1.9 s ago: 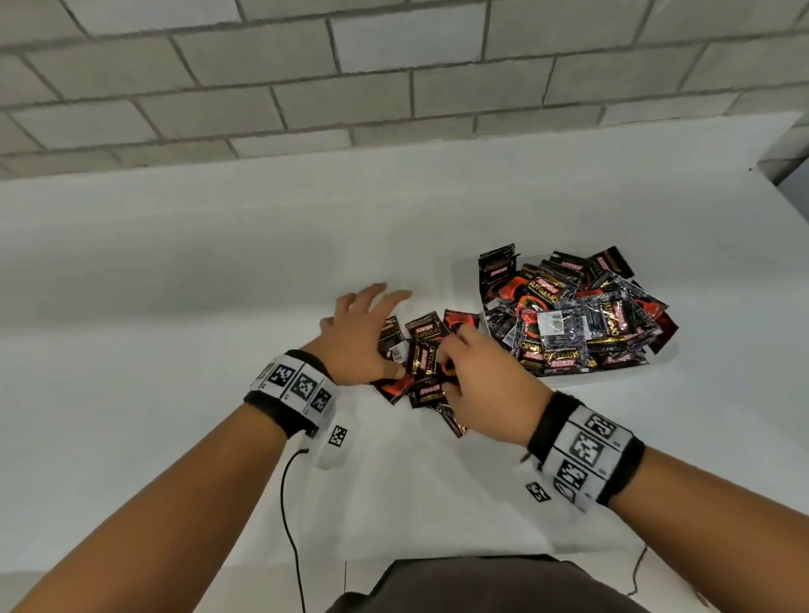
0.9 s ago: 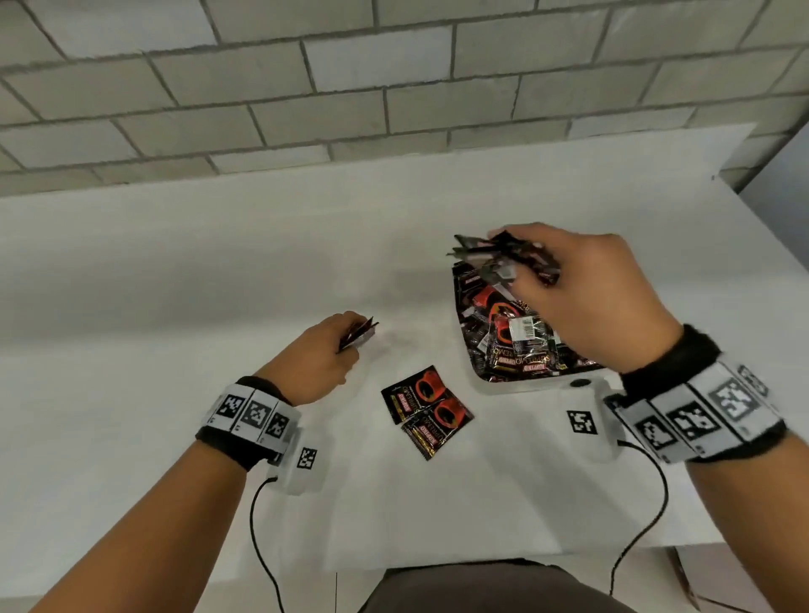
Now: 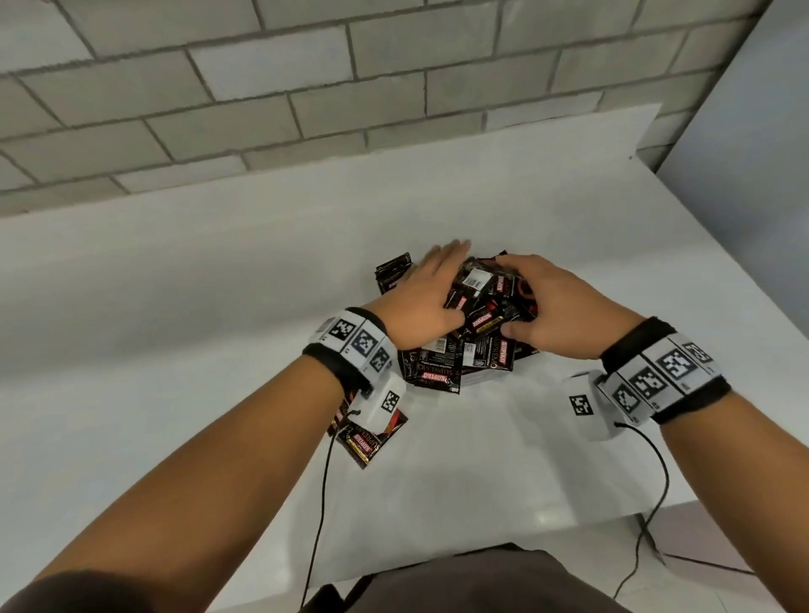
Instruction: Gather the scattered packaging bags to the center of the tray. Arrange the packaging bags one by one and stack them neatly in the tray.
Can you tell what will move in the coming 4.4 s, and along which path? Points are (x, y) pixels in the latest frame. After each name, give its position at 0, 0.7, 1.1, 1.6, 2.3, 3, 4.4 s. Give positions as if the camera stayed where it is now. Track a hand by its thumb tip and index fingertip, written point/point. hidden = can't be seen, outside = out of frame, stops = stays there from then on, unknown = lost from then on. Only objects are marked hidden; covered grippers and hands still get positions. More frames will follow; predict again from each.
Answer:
clear plastic tray of coffee sachets: (458, 339) (458, 339) (458, 339) (435, 342) (376, 409) stops
black and red coffee sachets: (368, 432) (367, 407) (328, 361) (358, 331) (312, 336) (316, 344) hidden
left hand: (457, 316)/(465, 242) (361, 440)/(347, 392) (331, 393)/(309, 371) (376, 347)/(354, 339) (310, 379)/(302, 330) (300, 379)/(302, 334) (364, 459)/(340, 357)
right hand: (503, 331)/(496, 261) (376, 419)/(364, 412) (501, 306)/(489, 296) (527, 330)/(517, 335) (481, 350)/(470, 321) (426, 335)/(416, 321) (513, 377)/(506, 351)

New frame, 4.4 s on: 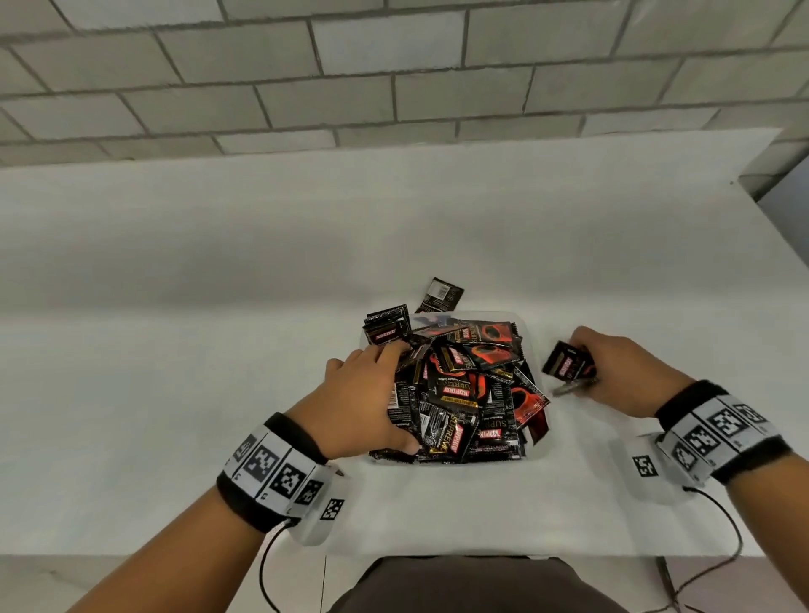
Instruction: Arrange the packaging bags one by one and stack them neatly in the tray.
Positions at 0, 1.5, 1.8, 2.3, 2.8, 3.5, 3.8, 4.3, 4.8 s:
small bunch of black sachets: (570, 364) (465, 293) (459, 301) (536, 300) (470, 291) (488, 298) (485, 317) hidden hidden
fanned bunch of black coffee sachets: hidden (421, 322) (455, 334) (392, 287) (407, 243) (444, 243) (456, 305) (411, 283) (340, 309)
left hand: (422, 444)/(408, 340) (418, 366)/(408, 331) (443, 358)/(432, 346) (413, 312)/(408, 290) (429, 276)/(444, 264) (460, 271)/(463, 254) (465, 276)/(440, 211) (430, 262)/(459, 267) (362, 300)/(377, 294)
right hand: (576, 392)/(574, 363) (492, 298)/(448, 292) (472, 309)/(433, 294) (548, 313)/(547, 299) (454, 309)/(464, 291) (472, 311)/(459, 267) (466, 326)/(451, 283) (417, 320)/(422, 276) (507, 287)/(475, 256)

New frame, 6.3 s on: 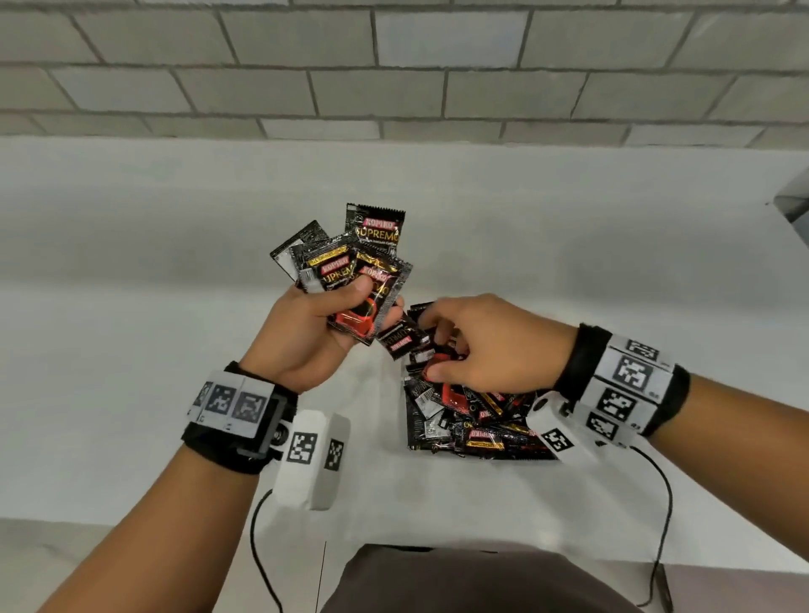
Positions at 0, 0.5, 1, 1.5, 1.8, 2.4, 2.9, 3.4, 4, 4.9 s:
fanned bunch of black coffee sachets: (348, 268) (335, 275) (368, 285) (317, 279) (327, 309) (332, 322) (334, 327) (357, 328) (404, 336) (371, 336)
black coffee sachet: (404, 339) (447, 275) (425, 301) (344, 289) (352, 319) (356, 331) (356, 339) (383, 329) hidden hidden
clump of black sachets: hidden hidden hidden hidden hidden hidden (444, 402) (462, 387) (445, 360) (384, 349)
left hand: (370, 284)/(378, 257) (357, 280)/(367, 274) (389, 303)/(404, 295) (336, 287)/(341, 273) (342, 317)/(349, 303) (343, 332)/(350, 318) (344, 340)/(351, 326) (371, 335)/(379, 321) (431, 342)/(426, 310) (384, 351)/(390, 323)
right hand: (425, 371)/(422, 330) (468, 277)/(470, 291) (442, 309)/(436, 283) (422, 342)/(425, 338) (417, 415)/(434, 372) (414, 389)/(427, 366) (431, 391)/(419, 377) (440, 367)/(433, 357) (435, 326)/(424, 310) (494, 323)/(490, 304)

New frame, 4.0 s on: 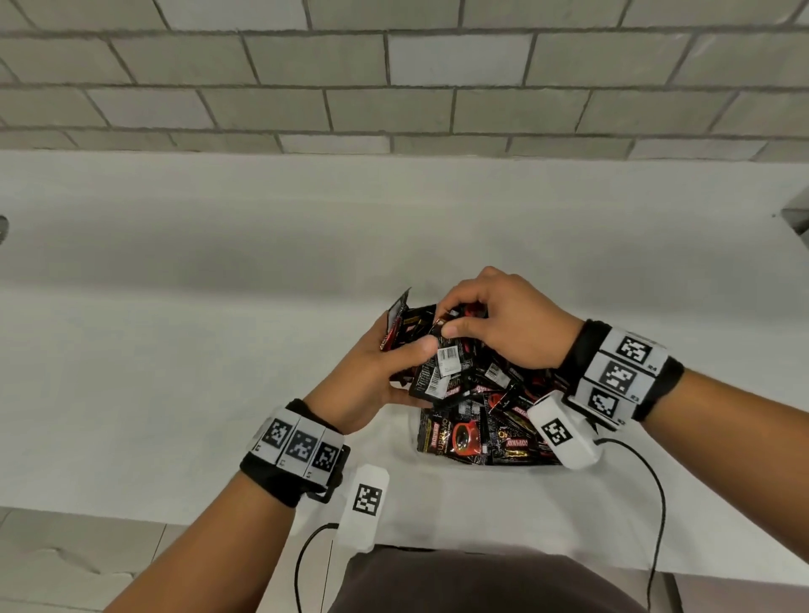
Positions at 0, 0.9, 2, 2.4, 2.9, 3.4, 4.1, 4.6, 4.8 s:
fanned bunch of black coffee sachets: (411, 339) (379, 338) (344, 341) (356, 335) (350, 339) (349, 336) (357, 324) (347, 331) (340, 330)
clump of black sachets: (450, 363) (391, 351) hidden hidden hidden hidden hidden hidden hidden
black coffee sachet: hidden hidden (450, 332) (449, 336) (459, 352) (493, 303) hidden hidden hidden
left hand: (437, 344)/(432, 314) (391, 353)/(397, 326) (359, 354)/(361, 325) (373, 347)/(377, 320) (369, 351)/(371, 324) (367, 347)/(367, 321) (374, 338)/(378, 313) (362, 343)/(368, 317) (354, 340)/(361, 314)
right hand: (441, 329)/(431, 314) (497, 327)/(494, 309) (448, 353)/(468, 317) (448, 347)/(473, 324) (452, 362)/(454, 347) (523, 303)/(507, 293) (506, 320)/(507, 327) (483, 369)/(475, 371) (455, 339)/(453, 316)

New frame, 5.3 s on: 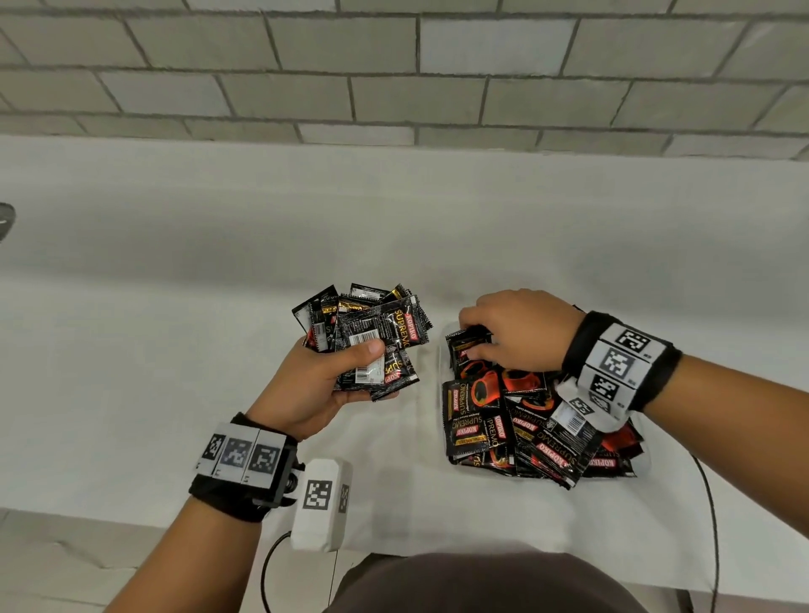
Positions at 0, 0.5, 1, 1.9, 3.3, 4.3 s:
fanned bunch of black coffee sachets: (363, 336) (376, 335) (396, 332) (415, 334) (393, 334) (376, 333)
black coffee sachet: hidden hidden (421, 323) (472, 290) (471, 349) hidden
black coffee sachet: hidden hidden hidden hidden (437, 313) (466, 286)
left hand: (379, 348)/(384, 321) (393, 346)/(398, 322) (416, 344)/(419, 316) (438, 338)/(447, 314) (417, 342)/(423, 322) (398, 340)/(402, 317)
right hand: (467, 348)/(466, 327) (463, 337)/(478, 310) (464, 297)/(482, 289) (499, 286)/(498, 297) (452, 311)/(460, 302) (509, 302)/(498, 287)

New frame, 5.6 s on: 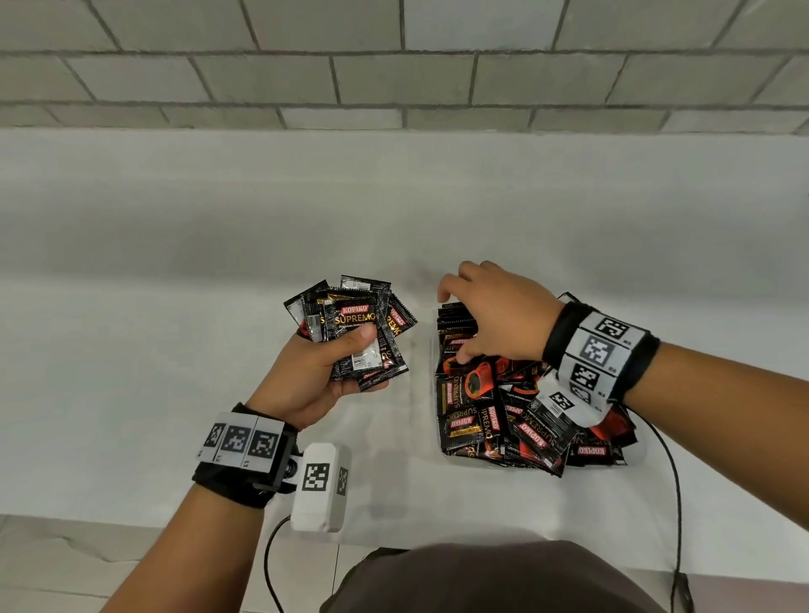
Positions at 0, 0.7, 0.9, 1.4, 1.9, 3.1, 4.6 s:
fanned bunch of black coffee sachets: (350, 327) (353, 326) (355, 326) (376, 318) (409, 318) (366, 298) (398, 302)
black coffee sachet: (456, 324) (457, 331) (456, 338) (456, 352) hidden hidden hidden
black coffee sachet: hidden hidden hidden (388, 318) (479, 286) (489, 305) hidden
black coffee sachet: hidden hidden hidden hidden (437, 343) (390, 318) (487, 260)
left hand: (371, 331)/(376, 310) (374, 332)/(380, 311) (375, 333)/(379, 310) (400, 321)/(409, 301) (437, 334)/(442, 308) (389, 299)/(389, 283) (426, 316)/(436, 303)
right hand: (458, 362)/(443, 299) (453, 344)/(452, 299) (447, 339)/(456, 304) (418, 316)/(448, 308) (472, 314)/(477, 280) (494, 297)/(484, 295) (492, 270)/(497, 254)

